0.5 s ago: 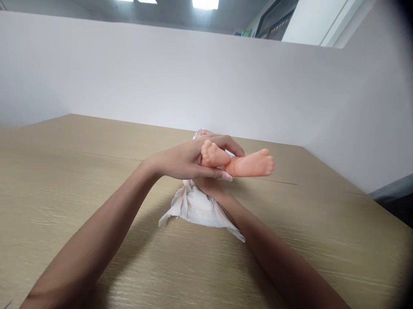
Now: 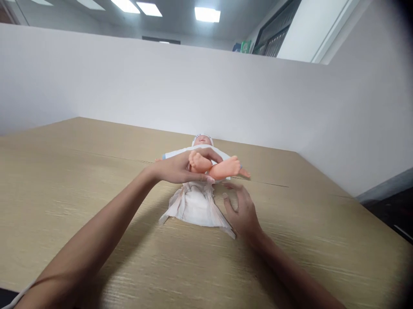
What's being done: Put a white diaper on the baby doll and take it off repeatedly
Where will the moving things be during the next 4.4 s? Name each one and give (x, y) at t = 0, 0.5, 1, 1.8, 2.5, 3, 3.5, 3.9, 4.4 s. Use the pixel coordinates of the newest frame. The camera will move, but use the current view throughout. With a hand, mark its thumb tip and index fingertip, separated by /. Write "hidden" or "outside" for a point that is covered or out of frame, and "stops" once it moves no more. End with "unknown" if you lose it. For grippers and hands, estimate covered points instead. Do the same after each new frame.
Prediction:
baby doll in white outfit: (203, 159) (201, 170) (200, 166) (200, 165) (201, 178) stops
white diaper: (197, 203) (197, 203) (197, 203) (197, 203) (197, 215) (200, 192) (199, 182) (201, 190) (199, 191)
left hand: (215, 183)/(223, 166) (204, 211)/(214, 190) (166, 214)/(182, 205) (169, 210)/(185, 206) (175, 227)/(181, 223) (185, 181)/(185, 181) (195, 160)/(193, 166) (195, 162)/(194, 174) (193, 159)/(190, 171)
right hand: (226, 193)/(224, 185) (218, 204)/(215, 181) (227, 208)/(217, 210) (211, 235)/(210, 204) (225, 236)/(207, 219) (220, 188)/(212, 190) (214, 164)/(208, 167) (217, 172)/(216, 180) (207, 184)/(197, 170)

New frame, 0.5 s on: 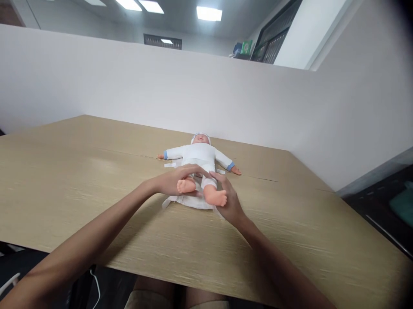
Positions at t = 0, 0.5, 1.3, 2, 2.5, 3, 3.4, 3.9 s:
white diaper: (194, 197) (194, 197) (194, 197) (195, 205) (198, 184) (198, 177) (199, 184) (197, 184)
left hand: (200, 195)/(209, 179) (168, 200)/(182, 193) (171, 197)/(185, 194) (176, 210)/(181, 207) (185, 172)/(185, 172) (194, 156)/(192, 161) (194, 157)/(193, 168) (193, 154)/(190, 166)
right hand: (213, 192)/(210, 173) (221, 197)/(212, 198) (206, 217)/(206, 193) (218, 219)/(203, 205) (214, 177)/(208, 180) (210, 159)/(206, 162) (213, 166)/(212, 173) (204, 175)/(195, 164)

